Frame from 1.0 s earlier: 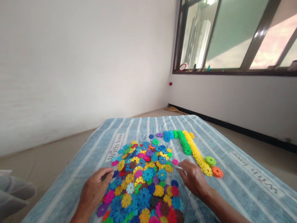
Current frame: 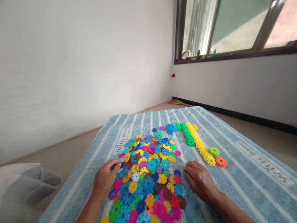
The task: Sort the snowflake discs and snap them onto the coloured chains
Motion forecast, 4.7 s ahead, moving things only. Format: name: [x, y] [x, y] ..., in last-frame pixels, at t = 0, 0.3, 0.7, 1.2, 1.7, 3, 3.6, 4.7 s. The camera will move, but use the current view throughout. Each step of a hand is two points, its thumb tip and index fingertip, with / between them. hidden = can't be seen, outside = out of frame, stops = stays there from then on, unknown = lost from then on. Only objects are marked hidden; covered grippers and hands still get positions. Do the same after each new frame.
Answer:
yellow snowflake disc: [172, 159] [172, 159] [172, 159] [172, 159] [171, 162] [196, 142] hidden hidden
blue snowflake disc: [165, 165] [165, 165] [165, 165] [165, 165] [165, 165] [165, 165] [171, 171] [174, 132]
right hand: [185, 171]/[186, 178] [186, 170]/[186, 177] [181, 165]/[181, 171] [171, 161]/[172, 159] [172, 164]/[169, 162] [196, 142]/[192, 140] [170, 176]/[170, 171] [174, 132]/[174, 134]

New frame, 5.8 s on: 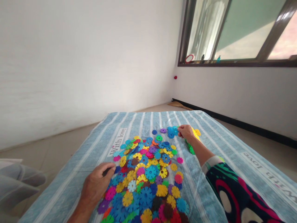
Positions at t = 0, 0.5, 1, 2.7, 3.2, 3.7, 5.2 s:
blue snowflake disc: [176, 131] [172, 136] stops
right hand: [178, 130]/[177, 132] [175, 134]/[172, 135] [177, 173]/[176, 180] [179, 197]/[178, 206] [179, 197]/[179, 206] [178, 196]/[179, 206] [176, 198]/[175, 206]

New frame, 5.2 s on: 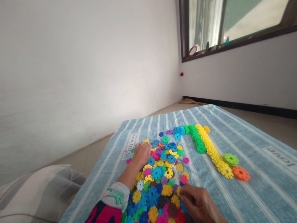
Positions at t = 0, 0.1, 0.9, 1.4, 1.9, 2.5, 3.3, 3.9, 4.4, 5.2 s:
light blue snowflake disc: hidden hidden [177, 136] [177, 136] [177, 135] [165, 130] [170, 131] [157, 131] [150, 145] [125, 152]
left hand: [149, 149]/[151, 152] [147, 147]/[150, 150] [175, 132]/[176, 134] unknown
right hand: [182, 197]/[182, 204] [181, 196]/[182, 205] [182, 198]/[178, 199] [180, 198]/[176, 199] [180, 197]/[176, 197] [181, 197]/[176, 199] [180, 197]/[176, 198] [181, 195]/[180, 202] [182, 195]/[182, 202] [182, 195]/[183, 203]

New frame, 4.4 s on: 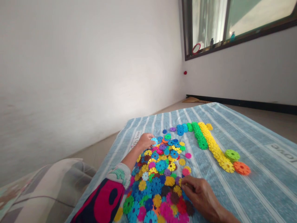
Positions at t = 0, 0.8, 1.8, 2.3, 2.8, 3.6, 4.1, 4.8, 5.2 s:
light blue snowflake disc: [154, 141] [130, 147] [129, 154] [129, 154] [130, 154] [130, 154] [132, 154] stops
blue snowflake disc: [161, 166] [161, 166] [161, 166] [161, 166] [161, 166] [161, 166] [161, 166] [163, 169] [152, 168]
left hand: [157, 144]/[156, 140] [135, 148]/[132, 145] [130, 154]/[130, 151] [130, 153]/[130, 151] [130, 154]/[130, 152] [130, 154]/[130, 152] [132, 154]/[132, 150] stops
right hand: [183, 186]/[183, 193] [184, 186]/[184, 194] [161, 149]/[165, 150] [169, 130]/[171, 133] [171, 130]/[174, 131] [164, 140]/[160, 140] [165, 136]/[163, 135] [163, 175]/[162, 170] [152, 172]/[151, 166]

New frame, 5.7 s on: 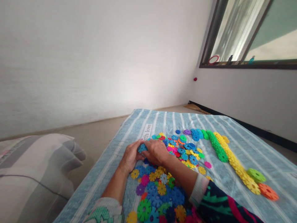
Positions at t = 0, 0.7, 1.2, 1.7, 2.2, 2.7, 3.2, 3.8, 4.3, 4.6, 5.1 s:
blue snowflake disc: hidden hidden hidden hidden hidden hidden hidden [199, 180] [187, 189] [189, 173] [203, 137]
left hand: [144, 141]/[147, 142] [140, 147]/[145, 146] [142, 146]/[141, 146] [143, 147]/[142, 143] [141, 146]/[141, 143] [139, 144]/[141, 141] [139, 144]/[140, 140] [140, 144]/[140, 140] [140, 144]/[140, 140] stops
right hand: [143, 152]/[145, 146] [212, 185]/[208, 180] [221, 186]/[216, 184] [221, 184]/[216, 182] [220, 184]/[215, 181] [199, 192]/[195, 188] [175, 202]/[176, 192] [194, 183]/[193, 175] [189, 191]/[180, 184] [195, 177]/[190, 174] [204, 138]/[198, 135]

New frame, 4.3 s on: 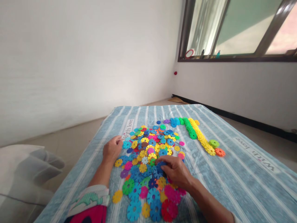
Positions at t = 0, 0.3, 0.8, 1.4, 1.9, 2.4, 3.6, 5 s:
blue snowflake disc: [161, 165] [163, 153] [178, 125] stops
right hand: [164, 167]/[157, 164] [169, 156]/[165, 154] [178, 125]/[174, 124] [176, 125]/[173, 123] [184, 146]/[182, 148] [187, 170]/[186, 174] [186, 169]/[186, 170] [171, 185]/[167, 185]

